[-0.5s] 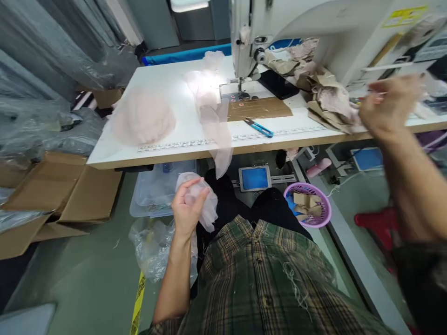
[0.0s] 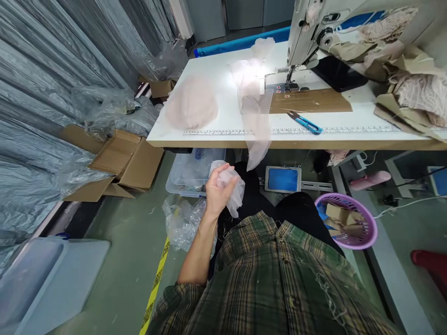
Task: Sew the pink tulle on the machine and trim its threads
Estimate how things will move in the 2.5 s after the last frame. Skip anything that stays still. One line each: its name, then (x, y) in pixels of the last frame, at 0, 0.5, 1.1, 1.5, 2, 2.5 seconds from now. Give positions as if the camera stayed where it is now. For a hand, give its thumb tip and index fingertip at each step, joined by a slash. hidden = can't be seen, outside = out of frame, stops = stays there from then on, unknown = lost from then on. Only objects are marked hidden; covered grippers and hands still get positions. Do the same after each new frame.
left hand: (239, 178)/(229, 165) (244, 185)/(229, 166) (242, 186)/(226, 166) (242, 186)/(227, 165) (244, 186)/(227, 164) (245, 189)/(231, 165)

